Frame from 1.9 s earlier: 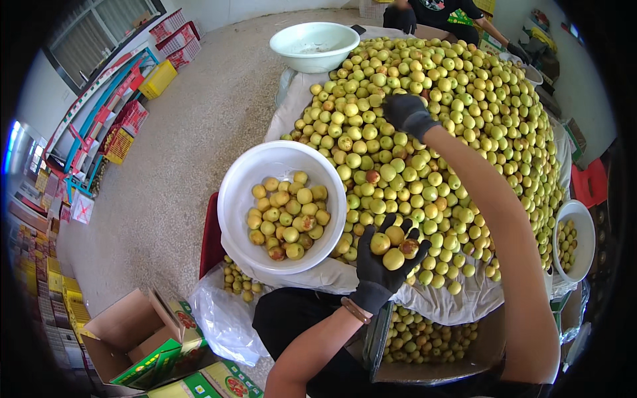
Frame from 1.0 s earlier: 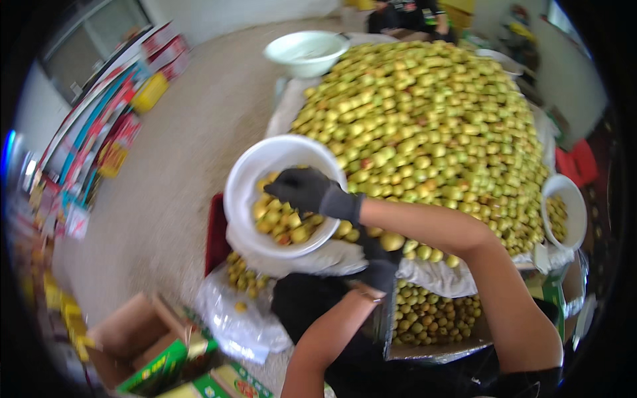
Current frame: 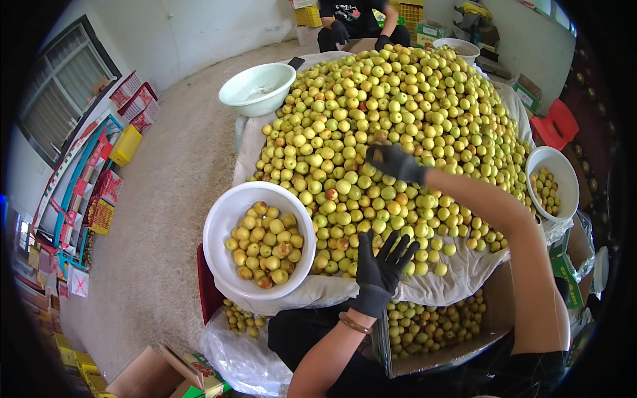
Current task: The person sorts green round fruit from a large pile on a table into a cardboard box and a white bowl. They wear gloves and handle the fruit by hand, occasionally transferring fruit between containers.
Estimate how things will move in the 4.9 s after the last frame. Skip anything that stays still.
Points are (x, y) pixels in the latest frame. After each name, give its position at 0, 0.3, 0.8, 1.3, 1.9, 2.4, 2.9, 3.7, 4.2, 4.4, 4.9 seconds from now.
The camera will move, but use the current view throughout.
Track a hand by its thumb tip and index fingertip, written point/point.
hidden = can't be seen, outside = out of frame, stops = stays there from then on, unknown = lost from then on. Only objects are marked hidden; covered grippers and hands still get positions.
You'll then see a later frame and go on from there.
handful of yellow-green fruit: hidden (391, 256) (406, 258) (399, 261) (395, 255) (380, 252) (382, 248) (389, 252) (334, 251) (311, 251) hidden
left hand: (367, 235)/(381, 231) (388, 237)/(400, 233) (401, 240)/(413, 239) (397, 240)/(396, 227) (375, 232)/(396, 235) (355, 235)/(384, 222) (352, 239)/(374, 225) (363, 240)/(387, 226) (306, 246)/(327, 232) (286, 248)/(306, 230) (276, 230)/(286, 220)
right hand: (369, 161)/(369, 157) (368, 137)/(362, 131) (342, 134)/(336, 128) (349, 143)/(342, 130) (345, 123)/(353, 116) (376, 150)/(377, 145) (356, 127)/(361, 108) (365, 142)/(354, 138) (336, 187)/(324, 173) (318, 187)/(319, 173) (359, 223)/(341, 231)

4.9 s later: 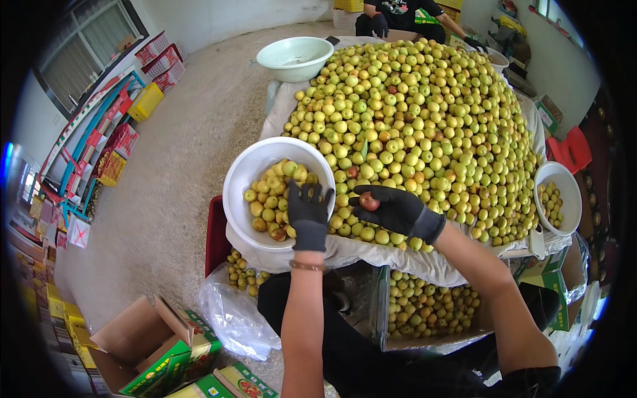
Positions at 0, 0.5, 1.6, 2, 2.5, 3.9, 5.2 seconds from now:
handful of yellow-green fruit: hidden hidden (392, 221) (388, 219) (399, 229) (399, 218) (404, 229)
left hand: (297, 184)/(305, 178) (322, 238)/(313, 232) (393, 197)/(398, 202) (388, 198)/(377, 189) (405, 211)/(406, 207) (386, 197)/(407, 197) (395, 208)/(412, 205)
right hand: (376, 184)/(358, 192) (353, 189)/(352, 184) (370, 129)/(364, 117) (371, 149)/(375, 148) (383, 147)/(382, 141) (414, 181)/(410, 176) (396, 168)/(401, 167)

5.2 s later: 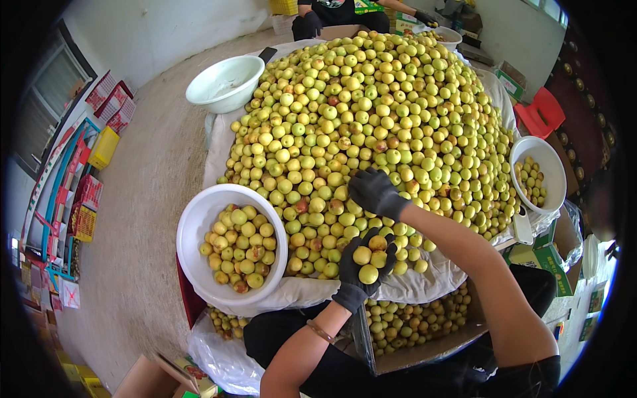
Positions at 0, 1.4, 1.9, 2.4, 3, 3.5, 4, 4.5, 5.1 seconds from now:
white plastic colander bowl: (232, 244) (232, 244) (232, 244) (232, 244) (232, 244) (232, 244) (236, 243) (355, 301) (458, 319)
handful of yellow-green fruit: (370, 259) (275, 232) hidden hidden hidden hidden hidden hidden hidden
left hand: (356, 239)/(375, 230) (243, 230)/(262, 209) (308, 233)/(318, 232) (387, 295)/(396, 276) (379, 275)/(373, 265) (377, 275)/(376, 262) (392, 282)/(393, 282) (372, 245)/(388, 239) (381, 240)/(398, 241)
right hand: (352, 190)/(358, 186) (425, 245)/(417, 238) (457, 293)/(456, 285) (497, 269)/(489, 268) (462, 286)/(458, 282) (425, 301)/(416, 300) (270, 223)/(275, 223) (455, 254)/(447, 246) (485, 284)/(484, 267)

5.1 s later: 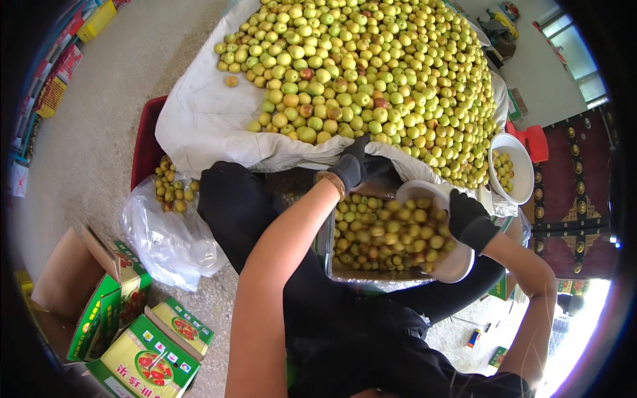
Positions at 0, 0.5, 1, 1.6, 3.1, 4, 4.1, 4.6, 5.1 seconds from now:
white plastic colander bowl: (430, 231) (390, 105) (245, 87) stops
left hand: (369, 134)/(382, 143) (378, 144)/(379, 140) (366, 143)/(374, 155) (363, 149)/(363, 161) (189, 172)/(184, 160) (370, 143)/(376, 153) (372, 144)/(378, 154) (373, 147)/(377, 157) (377, 152)/(380, 166)
right hand: (454, 215)/(456, 199) (469, 66)/(461, 37) (369, 240)/(363, 226) (333, 204)/(337, 186) (370, 219)/(371, 208) (401, 224)/(406, 214) (405, 215)/(411, 204) (413, 206)/(411, 198) (401, 231)/(406, 230)

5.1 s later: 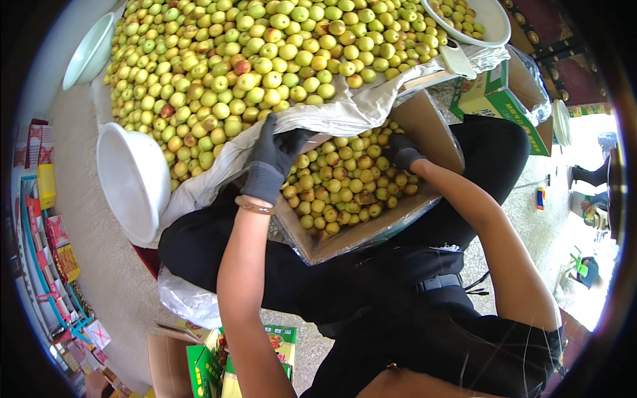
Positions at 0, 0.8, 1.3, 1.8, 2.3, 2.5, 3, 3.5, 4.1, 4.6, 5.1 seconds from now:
left hand: (275, 116)/(293, 122) (173, 264)/(169, 263) (294, 188)/(288, 184) (270, 151)/(266, 163) (287, 151)/(277, 164) (286, 149)/(275, 161) (303, 141)/(314, 154) (262, 125)/(281, 127) (270, 124)/(289, 129) (272, 126)/(291, 134) (269, 129)/(287, 137)
right hand: (385, 150)/(389, 144) (357, 198)/(346, 177) (335, 195)/(327, 176) (316, 179)/(315, 153) (352, 204)/(346, 195) (313, 195)/(308, 178) (335, 177)/(327, 159) (334, 221)/(327, 214) (304, 227)/(288, 209) (340, 213)/(332, 207) (312, 234)/(290, 214)

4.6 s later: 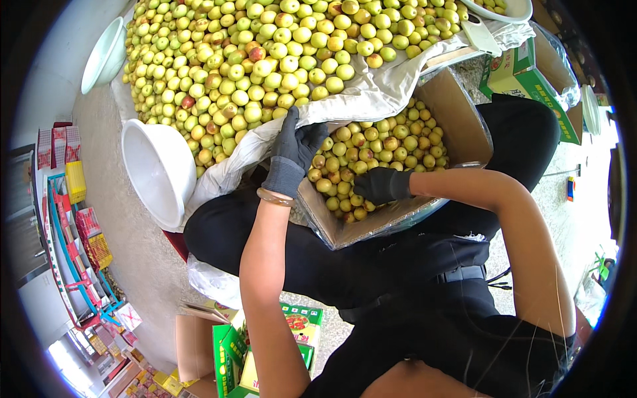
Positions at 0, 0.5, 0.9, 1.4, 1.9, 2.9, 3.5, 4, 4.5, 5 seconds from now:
round yellow-green fruit: hidden hidden hidden hidden hidden hidden hidden (260, 94) (335, 135) hidden
left hand: (291, 111)/(312, 117) (288, 114)/(308, 121) (276, 104)/(299, 107) (271, 102)/(292, 101) (305, 114)/(328, 122) (174, 237)/(179, 229) (270, 156)/(280, 139) (233, 88)/(265, 75) (346, 133)/(342, 110) (236, 215)/(233, 196)
right hand: (367, 196)/(358, 189) (338, 217)/(316, 197) (368, 175)/(358, 159) (392, 136)/(395, 116) (379, 100)/(385, 90) (336, 18)/(337, 7) (323, 13)/outside (296, 24)/(276, 18) (336, 150)/(323, 113) (412, 111)/(412, 104)

